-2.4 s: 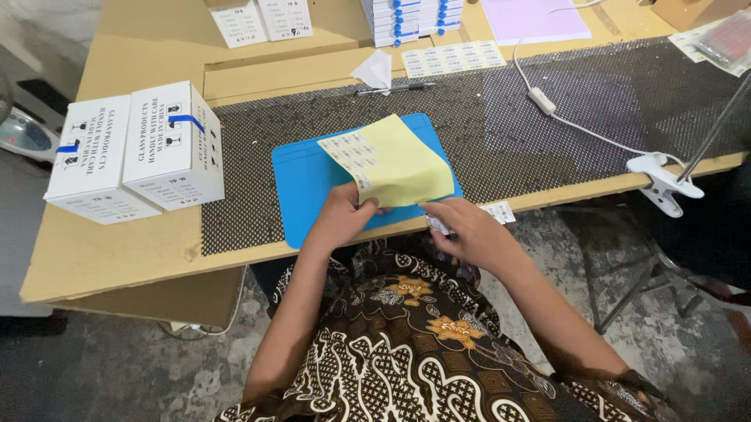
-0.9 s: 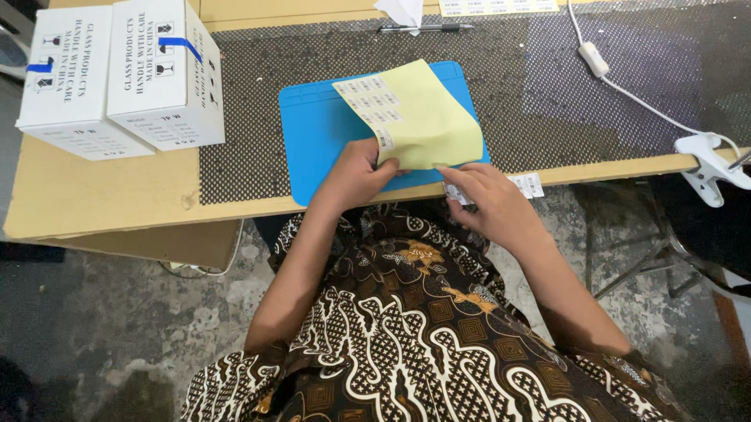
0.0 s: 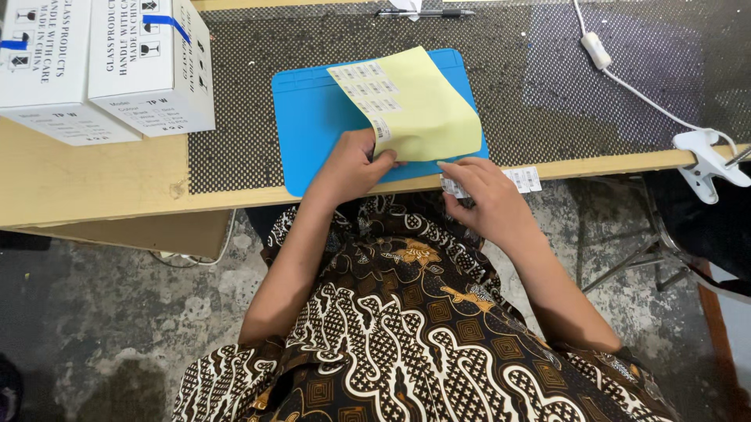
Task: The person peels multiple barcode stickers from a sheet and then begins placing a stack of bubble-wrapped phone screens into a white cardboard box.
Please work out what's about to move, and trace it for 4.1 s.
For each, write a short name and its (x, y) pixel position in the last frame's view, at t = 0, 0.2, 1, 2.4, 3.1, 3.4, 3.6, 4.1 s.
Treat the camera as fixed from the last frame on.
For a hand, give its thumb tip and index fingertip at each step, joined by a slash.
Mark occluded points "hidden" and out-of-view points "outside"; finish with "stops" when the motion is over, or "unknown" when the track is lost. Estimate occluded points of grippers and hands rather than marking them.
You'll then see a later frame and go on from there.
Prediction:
yellow barcode sticker sheet: (413, 107) (412, 108) (410, 106) (415, 119) (386, 97) stops
white barcode sticker: (381, 131) (381, 133) (382, 139) (385, 160) (422, 190) stops
left hand: (396, 158)/(402, 156) (396, 156)/(403, 155) (399, 163)/(399, 167) (405, 164)/(396, 181) (377, 139)/(386, 121) stops
right hand: (448, 197)/(439, 171) (443, 206)/(436, 180) (410, 177)/(400, 161) (403, 166)/(401, 161) (443, 195)/(434, 178) stops

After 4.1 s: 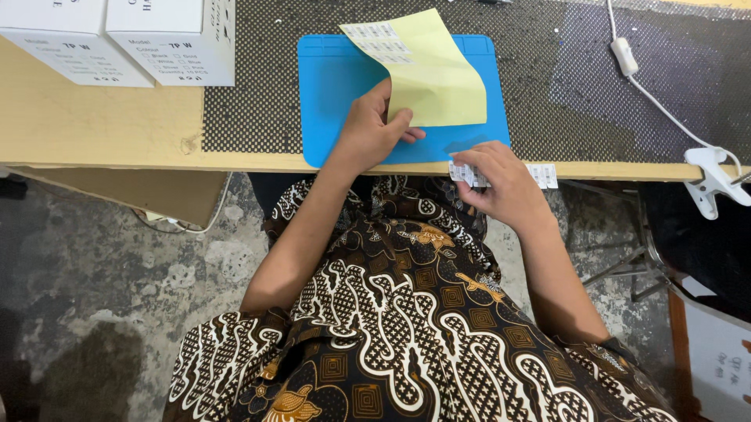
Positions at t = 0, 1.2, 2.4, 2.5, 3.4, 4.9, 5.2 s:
yellow barcode sticker sheet: (425, 69) (433, 75) (461, 79) (464, 72) (454, 101) (432, 52) (446, 76)
white barcode sticker: hidden hidden hidden hidden (448, 147) (448, 169) (437, 194)
left hand: (410, 114)/(419, 98) (415, 118)/(424, 106) (427, 134)/(421, 142) (428, 136)/(416, 145) (415, 126)/(431, 116) (396, 102)/(390, 63) (397, 94)/(404, 65)
right hand: (458, 185)/(454, 167) (457, 188)/(453, 162) (433, 134)/(433, 110) (432, 138)/(437, 106) (434, 152)/(437, 141) (450, 185)/(449, 156) (439, 205)/(442, 157)

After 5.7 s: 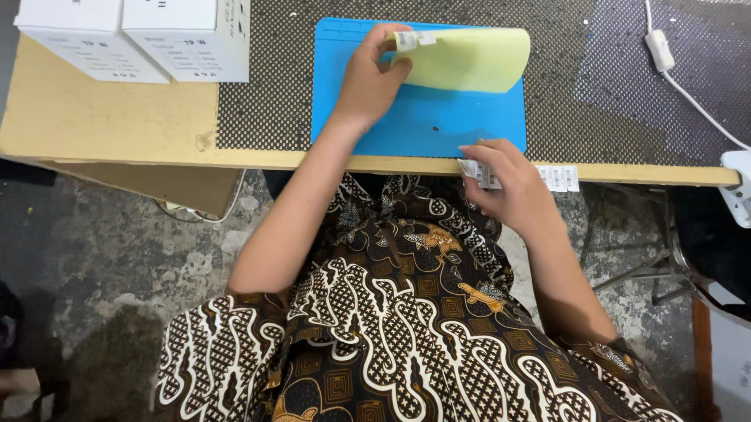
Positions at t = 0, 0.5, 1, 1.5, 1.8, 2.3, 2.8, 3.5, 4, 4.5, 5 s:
yellow barcode sticker sheet: (461, 59) (465, 76) (463, 76) (465, 77) (464, 78) (464, 78) (464, 79) (465, 77) (480, 78) (454, 61) (451, 56)
white barcode sticker: (467, 168) (460, 170) (459, 170) (459, 170) (459, 171) (459, 171) (459, 171) (453, 175) stops
white barcode sticker: (425, 39) (439, 94) (438, 94) (439, 94) (439, 93) (439, 93) (440, 93) (437, 95) (450, 126) (456, 154) (446, 163)
white barcode sticker: hidden hidden hidden hidden hidden hidden hidden hidden (433, 121) (412, 98) (409, 88)
left hand: (408, 65)/(415, 41) (417, 108)/(419, 72) (418, 107)/(420, 73) (417, 108)/(421, 73) (417, 108)/(421, 74) (418, 108)/(422, 74) (418, 107)/(422, 73) (420, 107)/(423, 73) (431, 125)/(445, 89) (410, 108)/(412, 64) (411, 100)/(406, 55)
right hand: (467, 184)/(464, 156) (462, 184)/(461, 159) (459, 182)/(457, 163) (458, 181)/(457, 163) (457, 182)/(456, 164) (458, 182)/(456, 163) (458, 182)/(457, 163) (464, 212)/(460, 175) (452, 143)/(454, 135) (467, 161)/(471, 151) (447, 171)/(446, 153)

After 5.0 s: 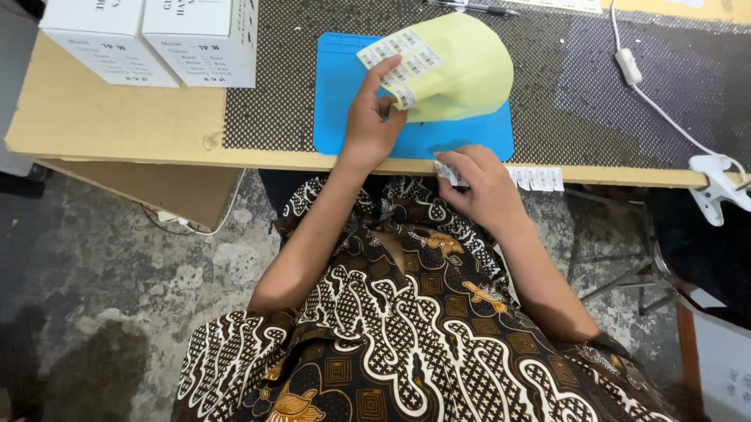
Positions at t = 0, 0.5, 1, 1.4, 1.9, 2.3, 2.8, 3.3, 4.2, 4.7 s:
yellow barcode sticker sheet: (446, 68) (455, 70) (457, 72) (463, 85) (470, 81) (485, 88) (442, 64) stops
white barcode sticker: (405, 98) (408, 93) (408, 100) (419, 114) (437, 131) (477, 137) (430, 176) stops
left hand: (407, 110)/(402, 67) (411, 105)/(407, 66) (414, 114)/(410, 71) (411, 130)/(421, 76) (420, 135)/(436, 87) (429, 138)/(450, 91) (410, 115)/(392, 66) stops
right hand: (442, 179)/(442, 161) (444, 182)/(444, 162) (449, 220)/(446, 178) (446, 158)/(450, 144) (451, 140)/(450, 145) (488, 145)/(499, 144) (435, 187)/(432, 166) (435, 186)/(433, 172) (434, 190)/(432, 175) (433, 190)/(430, 178)

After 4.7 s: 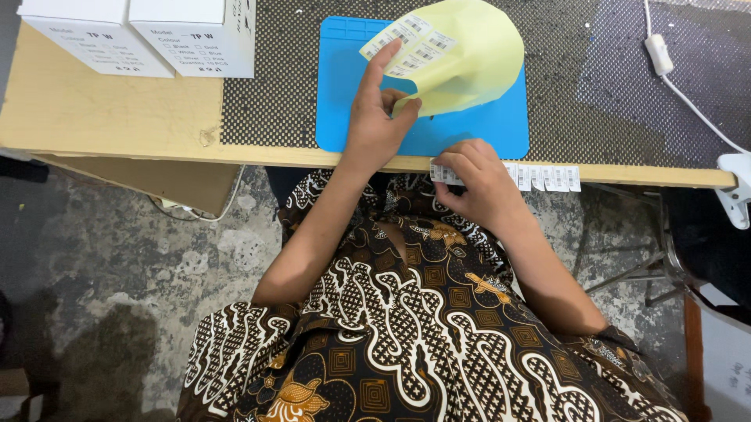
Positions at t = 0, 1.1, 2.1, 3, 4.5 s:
yellow barcode sticker sheet: (454, 55) (486, 66) (492, 79) (486, 110) (458, 66)
white barcode sticker: hidden (482, 77) (500, 81) (488, 133) (425, 167)
white barcode sticker: hidden (463, 84) (482, 80) (470, 136) (429, 92)
white barcode sticker: hidden (445, 93) (465, 80) (453, 137) (410, 96)
left hand: (419, 103)/(401, 53) (433, 130)/(437, 69) (437, 133)/(455, 81) (444, 143)/(450, 110) (398, 101)/(406, 72)
right hand: (439, 182)/(437, 170) (481, 145)/(501, 119) (463, 140)/(501, 78) (487, 129)/(485, 140) (423, 180)/(420, 151)

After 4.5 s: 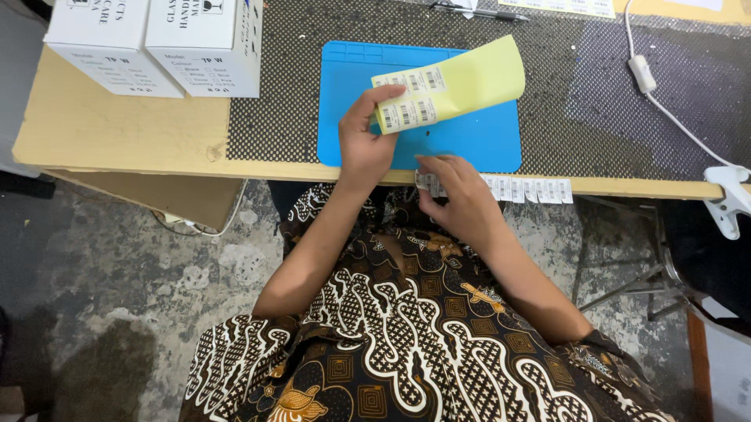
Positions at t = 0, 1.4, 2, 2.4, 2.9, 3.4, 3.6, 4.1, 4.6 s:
yellow barcode sticker sheet: (452, 87) (478, 117) (464, 104) (445, 64) (446, 64) (446, 64) (447, 66) (466, 88) (481, 116)
white barcode sticker: (425, 110) (453, 140) (461, 152) (414, 175) (410, 180) stops
white barcode sticker: (407, 114) (436, 140) (420, 126) (402, 96) (403, 96) (402, 95) (403, 96) (426, 115) (448, 142)
left hand: (396, 119)/(403, 92) (428, 136)/(437, 118) (403, 128)/(421, 104) (397, 114)/(393, 79) (399, 116)/(394, 79) (399, 116)/(394, 79) (399, 116)/(396, 79) (415, 128)/(421, 93) (427, 140)/(453, 115)
right hand: (420, 193)/(417, 166) (456, 171)/(459, 157) (465, 165)/(470, 168) (415, 187)/(411, 166) (412, 192)/(410, 174) (411, 192)/(411, 175) (409, 199)/(406, 178) (442, 180)/(445, 167) (452, 158)/(452, 149)

